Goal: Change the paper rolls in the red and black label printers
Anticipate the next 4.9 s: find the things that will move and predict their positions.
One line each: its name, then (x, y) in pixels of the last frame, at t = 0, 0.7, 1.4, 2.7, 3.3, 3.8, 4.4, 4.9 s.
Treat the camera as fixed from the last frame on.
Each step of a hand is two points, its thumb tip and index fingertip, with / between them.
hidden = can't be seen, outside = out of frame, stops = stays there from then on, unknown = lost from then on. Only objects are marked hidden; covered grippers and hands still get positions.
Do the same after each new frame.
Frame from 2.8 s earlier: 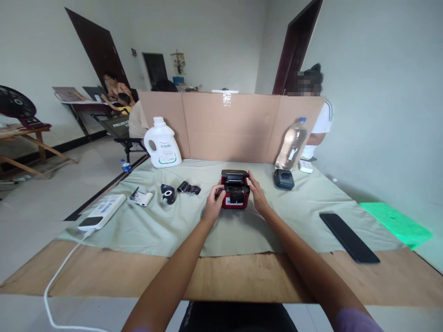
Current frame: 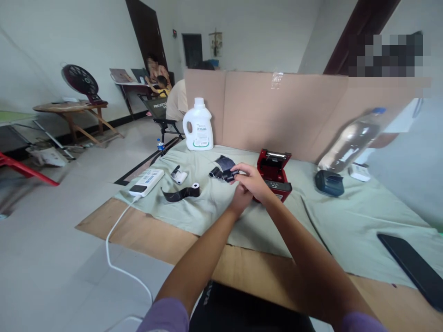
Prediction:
red label printer: (275, 180) (275, 180) (275, 180) (274, 185) (270, 184) (270, 185) (269, 183) (209, 148)
black paper roll: (229, 173) (264, 180) (272, 169) hidden hidden hidden hidden hidden
left hand: (256, 185)/(257, 182) (257, 175)/(261, 170) (272, 162)/(273, 161) (272, 187)/(280, 188) (262, 167)/(262, 159) (261, 175)/(262, 165) (259, 172)/(259, 175) (205, 142)/(205, 142)
right hand: (233, 175)/(231, 171) (275, 180)/(269, 172) (277, 180)/(276, 174) (292, 167)/(288, 168) (288, 179)/(287, 171) (287, 181)/(284, 169) (275, 195)/(281, 173) (208, 155)/(217, 137)

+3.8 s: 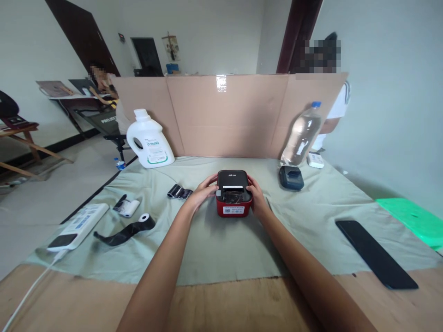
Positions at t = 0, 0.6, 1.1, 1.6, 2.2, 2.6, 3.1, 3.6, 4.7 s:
red label printer: (233, 194) (232, 192) (162, 165) (158, 170) stops
black label printer: (291, 178) (291, 178) (291, 178) (291, 178) (289, 174) (280, 175) (233, 196) stops
left hand: (219, 187)/(220, 174) (217, 185)/(219, 186) (153, 161)/(155, 160) (147, 162)/(144, 158) (246, 222)/(248, 208) (244, 220)/(244, 206) (222, 204)/(225, 192) stops
right hand: (247, 188)/(244, 174) (236, 207)/(240, 181) (158, 176)/(169, 151) (171, 177)/(178, 162) (281, 180)/(302, 172) (271, 181)/(292, 172) (227, 208)/(240, 186) stops

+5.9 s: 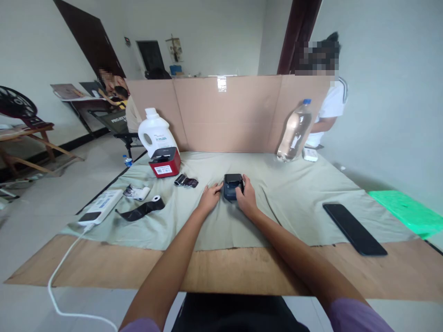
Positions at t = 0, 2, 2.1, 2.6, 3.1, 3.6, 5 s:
black paper roll with long tail: (156, 202) (156, 202) (156, 202) (154, 201) (212, 174) (233, 181) hidden
black paper roll: hidden (178, 175) (170, 183) stops
left hand: (217, 192)/(224, 182) (218, 190)/(224, 183) (220, 191)/(224, 183) (221, 191)/(225, 183) (222, 188)/(223, 181) (227, 190)/(233, 184) (230, 197)/(223, 176)
right hand: (236, 186)/(241, 174) (178, 178)/(177, 176) (169, 186)/(167, 183) (158, 202)/(153, 198) (212, 173)/(208, 166) (232, 174)/(226, 173) (237, 179)/(239, 175)

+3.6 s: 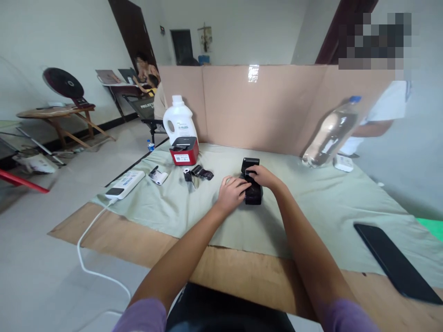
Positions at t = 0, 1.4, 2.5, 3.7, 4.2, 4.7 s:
red label printer: (184, 151) (184, 151) (184, 151) (184, 151) (184, 151) (195, 145)
black label printer: (252, 183) (251, 186) (250, 186) (310, 176) stops
left hand: (244, 188)/(251, 183) (246, 196)/(241, 173) (246, 199)/(246, 177) (282, 171)/(284, 155) (169, 147)/(166, 145) (185, 142)/(185, 138)
right hand: (250, 173)/(244, 170) (256, 179)/(258, 175) (258, 177)/(254, 175) (321, 169)/(327, 164) (207, 157)/(207, 149) (192, 152)/(203, 138)

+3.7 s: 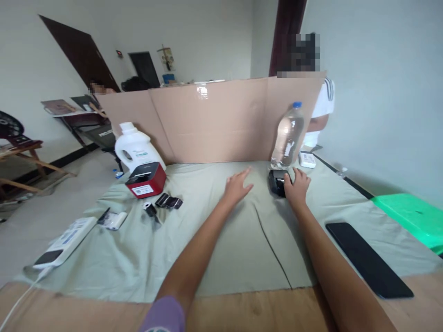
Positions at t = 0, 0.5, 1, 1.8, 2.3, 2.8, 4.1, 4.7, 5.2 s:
red label printer: (146, 180) (146, 180) (156, 174) (219, 197) (220, 197) (220, 196) (219, 199) (219, 197) (220, 193)
left hand: (250, 185)/(249, 167) (125, 181)/(123, 180) (142, 173)/(143, 168) (206, 206)/(206, 194) (207, 215)/(206, 195) (205, 208)/(205, 197) (205, 200)/(202, 200) (203, 206)/(205, 196) (202, 207)/(207, 194)
right hand: (285, 175)/(290, 168) (170, 185)/(170, 175) (150, 183)/(165, 163) (219, 213)/(231, 185) (221, 213)/(234, 186) (221, 214)/(233, 186) (223, 210)/(233, 186) (227, 207)/(234, 186) (229, 179)/(231, 167)

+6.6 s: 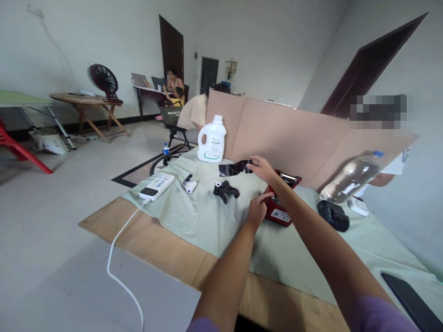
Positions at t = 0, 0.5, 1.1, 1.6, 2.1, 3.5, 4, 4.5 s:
black paper roll: (245, 166) (217, 173) stops
black paper roll: (218, 188) (218, 188) (221, 187) (266, 187) (281, 197) hidden hidden hidden
left hand: (265, 204)/(274, 195) (269, 199)/(275, 198) (265, 202)/(275, 195) (264, 202)/(271, 196) (281, 209)/(284, 202) (287, 215)/(293, 207) (274, 199)/(276, 193) (276, 201)/(277, 192)
right hand: (247, 164)/(246, 159) (217, 175)/(217, 168) (218, 190)/(217, 186) (273, 184)/(273, 182) (286, 194)/(283, 190) (297, 200)/(293, 189) (295, 201)/(290, 187) (300, 198)/(290, 190)

